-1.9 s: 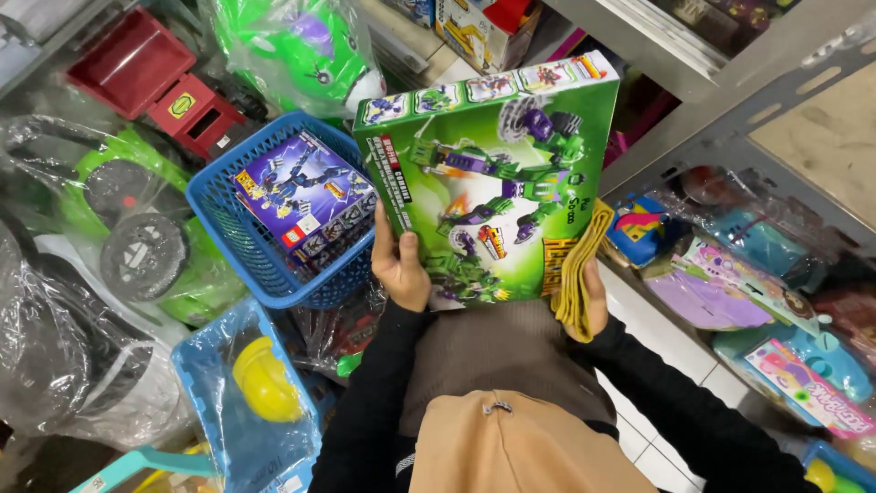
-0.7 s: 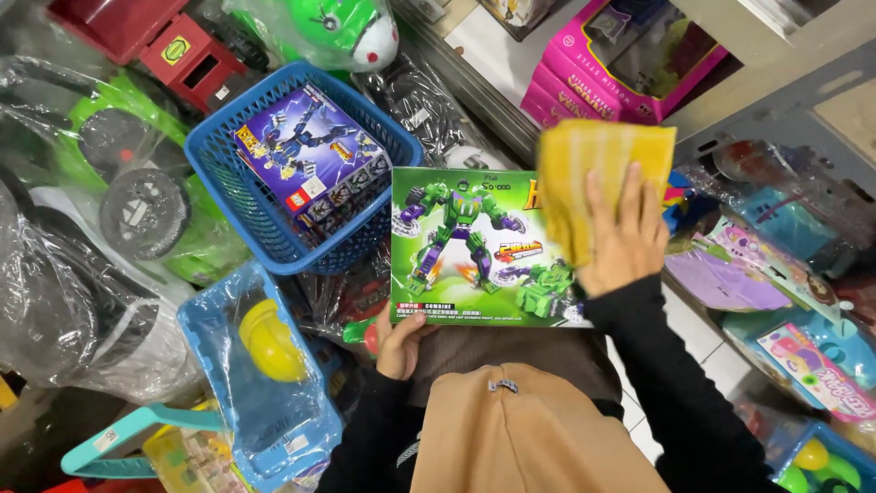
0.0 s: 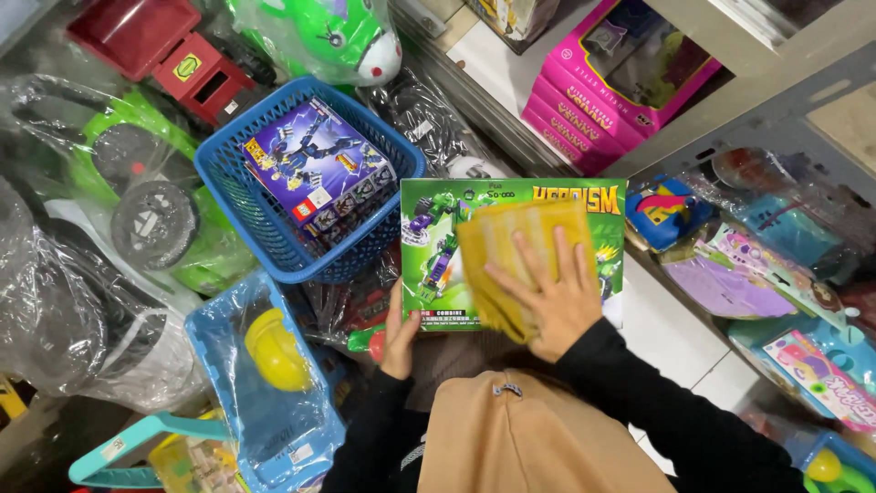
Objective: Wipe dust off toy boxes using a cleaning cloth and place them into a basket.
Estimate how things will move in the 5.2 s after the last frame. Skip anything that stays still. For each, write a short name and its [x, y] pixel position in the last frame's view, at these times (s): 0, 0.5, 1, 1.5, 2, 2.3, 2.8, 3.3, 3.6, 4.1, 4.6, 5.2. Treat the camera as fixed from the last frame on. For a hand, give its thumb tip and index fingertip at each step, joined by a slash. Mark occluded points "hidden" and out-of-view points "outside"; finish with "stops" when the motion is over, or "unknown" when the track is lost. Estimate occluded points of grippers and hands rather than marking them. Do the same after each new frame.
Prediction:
yellow cleaning cloth: [524, 260] [569, 190] [469, 210] [429, 240] [516, 252] [484, 285] [540, 317] [579, 223] [515, 240] [484, 177] [460, 269] [568, 299]
left hand: [420, 310]/[414, 270] [410, 316]/[408, 271] [414, 311]/[412, 270] [410, 313]/[408, 278] [402, 311]/[406, 277] [410, 313]/[410, 280] [416, 308]/[408, 272] [419, 313]/[406, 273] [418, 314]/[405, 273] [422, 313]/[408, 274] [402, 334]/[412, 286] [413, 316]/[403, 279]
right hand: [526, 327]/[483, 264] [537, 267]/[507, 208] [453, 271]/[429, 204] [463, 303]/[393, 272] [510, 312]/[469, 253] [499, 355]/[439, 310] [545, 354]/[510, 311] [562, 295]/[517, 243] [536, 309]/[472, 261] [454, 229]/[434, 174] [469, 326]/[414, 282] [551, 338]/[524, 293]

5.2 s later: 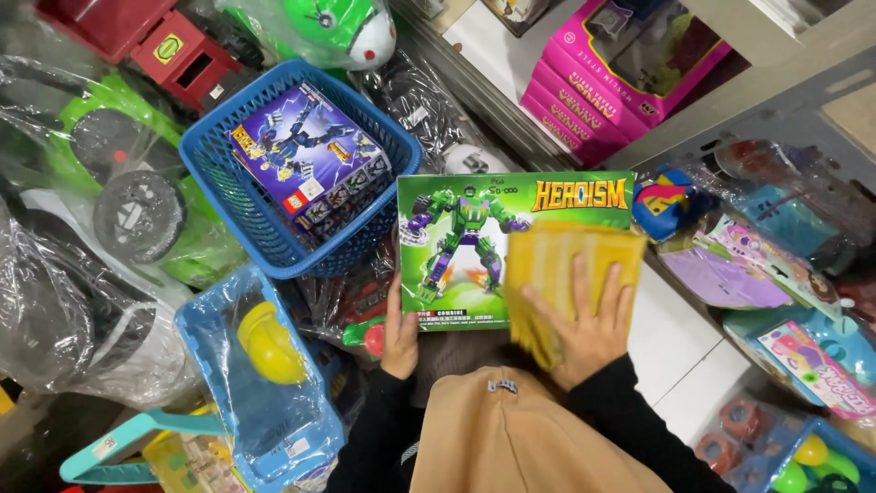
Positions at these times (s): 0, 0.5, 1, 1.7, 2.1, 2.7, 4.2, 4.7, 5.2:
yellow cleaning cloth: [572, 293] [554, 274] [601, 165] [436, 194] [492, 259] [588, 282] [468, 238] [546, 283] [587, 266]
left hand: [413, 312]/[402, 273] [411, 311]/[402, 274] [414, 312]/[401, 273] [418, 311]/[408, 283] [397, 336]/[398, 271] [408, 314]/[400, 272] [398, 334]/[406, 283] [409, 311]/[402, 268] [408, 311]/[401, 271]
right hand: [554, 332]/[527, 287] [530, 333]/[512, 278] [540, 221]/[542, 160] [427, 254]/[388, 207] [481, 322]/[437, 270] [563, 351]/[532, 294] [468, 309]/[405, 269] [527, 337]/[499, 279] [572, 317]/[542, 267]

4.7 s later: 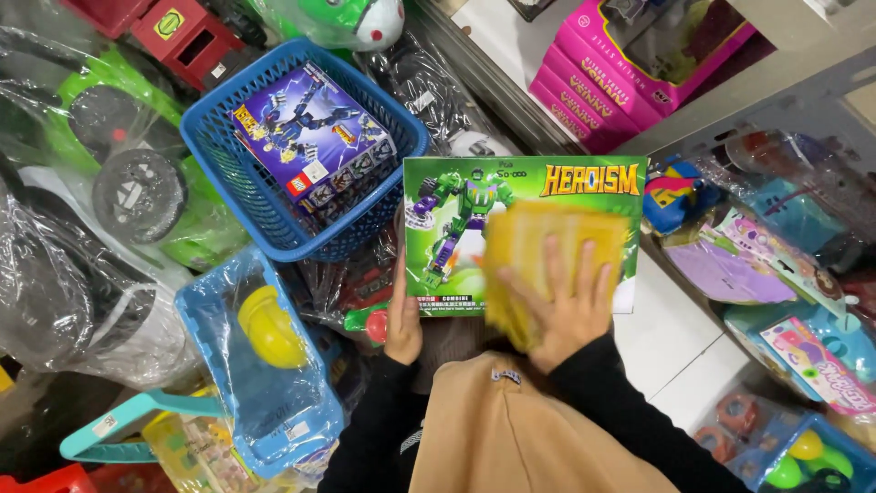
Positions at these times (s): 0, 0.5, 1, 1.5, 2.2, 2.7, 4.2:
yellow cleaning cloth: [553, 268] [595, 251] [573, 159] [444, 213] [575, 261] [484, 268] [628, 220]
left hand: [412, 295]/[406, 251] [411, 295]/[404, 255] [415, 295]/[406, 254] [410, 295]/[405, 261] [410, 293]/[405, 251] [392, 303]/[394, 245] [418, 300]/[408, 258]
right hand: [532, 322]/[505, 264] [578, 303]/[549, 251] [521, 221]/[494, 165] [448, 277]/[386, 239] [568, 304]/[542, 248] [494, 319]/[436, 281] [579, 268]/[581, 216]

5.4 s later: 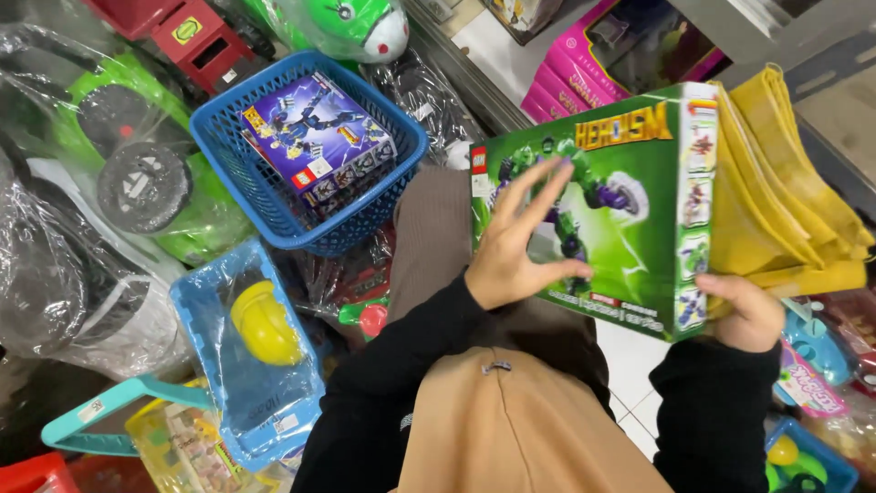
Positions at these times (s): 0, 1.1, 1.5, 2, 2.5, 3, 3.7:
green Heroism robot toy box: [589, 212] [525, 234] [498, 248] [504, 242] stops
yellow cleaning cloth: [780, 185] [651, 236] [587, 250] [495, 242] [461, 179] [458, 235] [506, 287]
left hand: [590, 274]/[566, 165] [449, 260]/[412, 214] [428, 285]/[389, 247] [399, 262]/[390, 234] [366, 270]/[393, 232] [367, 281]/[364, 240] [407, 267]/[386, 238]
right hand: [707, 280]/[695, 264] [627, 294]/[640, 228] [547, 300]/[541, 234] [500, 293]/[455, 250] [445, 253]/[404, 199] [460, 285]/[414, 234] [496, 321]/[474, 277]

